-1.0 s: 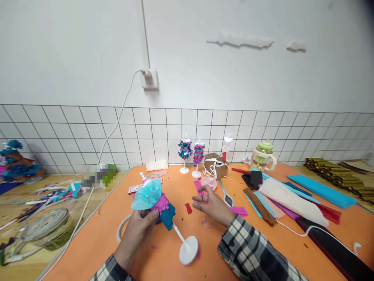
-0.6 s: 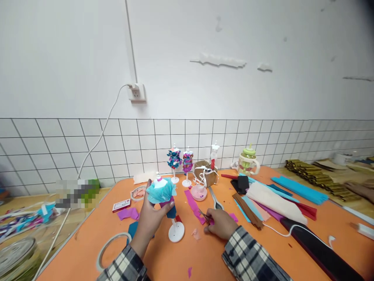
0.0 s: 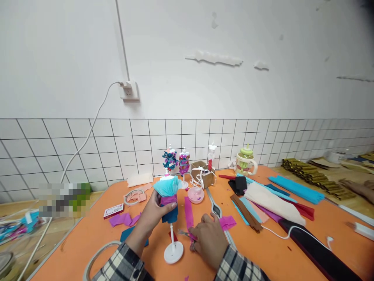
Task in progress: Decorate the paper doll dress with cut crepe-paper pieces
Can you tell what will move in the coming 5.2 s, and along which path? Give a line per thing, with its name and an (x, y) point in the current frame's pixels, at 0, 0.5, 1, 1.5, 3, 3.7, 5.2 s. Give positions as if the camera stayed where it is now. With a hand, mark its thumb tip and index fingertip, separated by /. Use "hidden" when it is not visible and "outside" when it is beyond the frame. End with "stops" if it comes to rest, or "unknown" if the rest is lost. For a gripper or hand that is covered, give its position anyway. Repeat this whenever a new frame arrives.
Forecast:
mini mannequin with blue paper dress: (169, 206) (170, 209) (167, 223) (164, 222) (169, 188) (176, 185) (175, 184)
small metal scissors: (188, 235) (196, 233) (208, 237) stops
white tape roll: (102, 261) (102, 261) hidden hidden (111, 263) (110, 255) (114, 240)
left hand: (175, 202)/(169, 187) (171, 206)/(170, 192) (170, 211)/(171, 205) (167, 211)/(168, 202) (133, 234)/(134, 231) (112, 266)/(113, 266) (119, 246)/(120, 244)
right hand: (191, 249)/(192, 239) (195, 244)/(199, 241) (194, 223)/(193, 217) (187, 200)/(183, 191) (172, 208)/(168, 210) (174, 202)/(174, 203) (204, 240)/(204, 236)

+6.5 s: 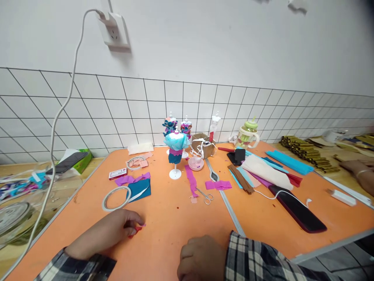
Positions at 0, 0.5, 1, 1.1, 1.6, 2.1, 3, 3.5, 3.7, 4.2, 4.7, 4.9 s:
small metal scissors: (205, 197) (205, 197) (205, 197) (205, 197) (205, 197) (205, 197) (205, 197) (205, 197) (205, 197) (205, 197) (205, 197) (198, 191)
red paper scrap: (138, 229) (160, 215) (180, 203) (180, 202) (178, 202) (175, 212) hidden hidden hidden hidden hidden hidden
long purple crepe-paper strip: (132, 179) (132, 179) (132, 179) (132, 179) (132, 179) (132, 179) (132, 179) (132, 179) (132, 179) (135, 177) (130, 185) (129, 188)
left hand: (132, 229)/(141, 227) (161, 212)/(163, 217) (178, 205)/(181, 205) (177, 203)/(178, 206) (179, 203)/(173, 190) (158, 193)/(157, 189) (145, 194)/(149, 191) unknown
right hand: outside/(179, 278) (195, 201)/(194, 202) (182, 204)/(176, 208) (180, 208)/(177, 205) (180, 206)/(177, 194) (179, 210)/(176, 212) (170, 222)/(169, 227) (212, 136)/(212, 141) (207, 137)/(203, 134) (222, 188)/(215, 186) (211, 198)/(203, 200) (201, 205)/(194, 197)

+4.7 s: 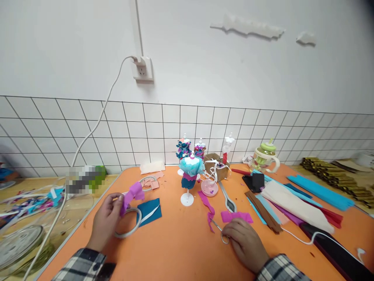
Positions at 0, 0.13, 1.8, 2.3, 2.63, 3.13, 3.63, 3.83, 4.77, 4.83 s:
small metal scissors: (220, 229) (216, 225) hidden (227, 266) (190, 234) (196, 218) (207, 211) (211, 207) (229, 200) (226, 201)
long purple crepe-paper strip: (143, 212) (142, 216) (160, 239) (163, 222) (165, 239) (173, 251) (182, 244) (184, 245) (182, 251) (181, 249)
right hand: (232, 236)/(222, 237) (221, 246)/(212, 233) unknown

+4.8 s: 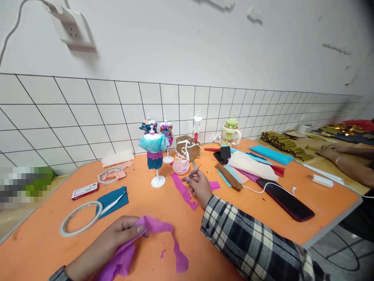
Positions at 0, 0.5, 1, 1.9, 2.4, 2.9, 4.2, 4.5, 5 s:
small metal scissors: (193, 175) (173, 203) (186, 185) (191, 177) (192, 177) (192, 174) (165, 238) (164, 235) (163, 243)
long purple crepe-paper strip: (142, 228) (131, 218) (143, 220) (152, 232) (151, 231) (143, 207) (139, 247) (138, 246) (137, 255)
left hand: (148, 225)/(146, 235) (135, 220)/(131, 230) (133, 230)/(124, 245) (148, 238)/(146, 248) (146, 244)/(143, 254) (138, 217)/(139, 222) (154, 230)/(157, 218) (153, 231)/(150, 207) (153, 236)/(153, 238)
right hand: (184, 179)/(190, 177) (174, 215)/(173, 208) (179, 191)/(182, 190) (184, 181)/(188, 182) (184, 183)/(188, 183) (184, 182)/(185, 183) (162, 259)/(162, 256) (163, 256)/(161, 256) (167, 262)/(157, 273)

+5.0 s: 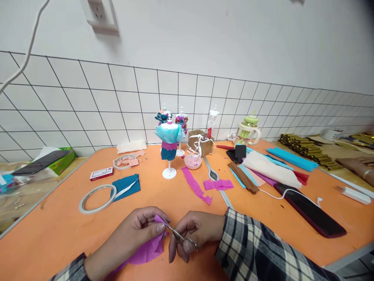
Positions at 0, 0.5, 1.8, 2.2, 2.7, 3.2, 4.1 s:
small metal scissors: (177, 234) (179, 234) (177, 243) (176, 245) (182, 210) (184, 203) hidden
long purple crepe-paper strip: (151, 242) (152, 245) (156, 253) (156, 254) (144, 251) (122, 231) (86, 198)
left hand: (167, 226)/(166, 228) (165, 226)/(163, 236) (172, 240)/(165, 249) (173, 243)/(165, 250) (160, 236)/(165, 218) unknown
right hand: (183, 256)/(170, 263) (187, 253)/(174, 263) (183, 263)/(175, 269) (182, 269)/(176, 271) (181, 230)/(175, 219) (187, 219)/(186, 202) (165, 212)/(154, 211)

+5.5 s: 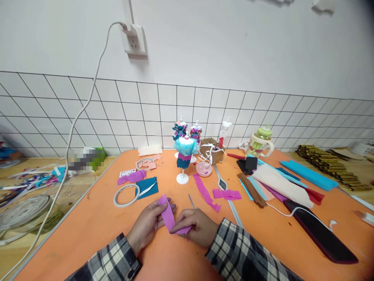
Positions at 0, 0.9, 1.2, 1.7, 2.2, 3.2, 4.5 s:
short purple crepe-paper piece: (169, 218) (177, 222) (177, 226) (179, 222) (179, 222) (176, 223) (176, 216)
right hand: (177, 233)/(170, 232) (175, 228)/(185, 215) (181, 219)/(183, 205) (183, 210)/(184, 210) (185, 208)/(180, 206) (186, 207)/(183, 204) (180, 217)/(180, 212)

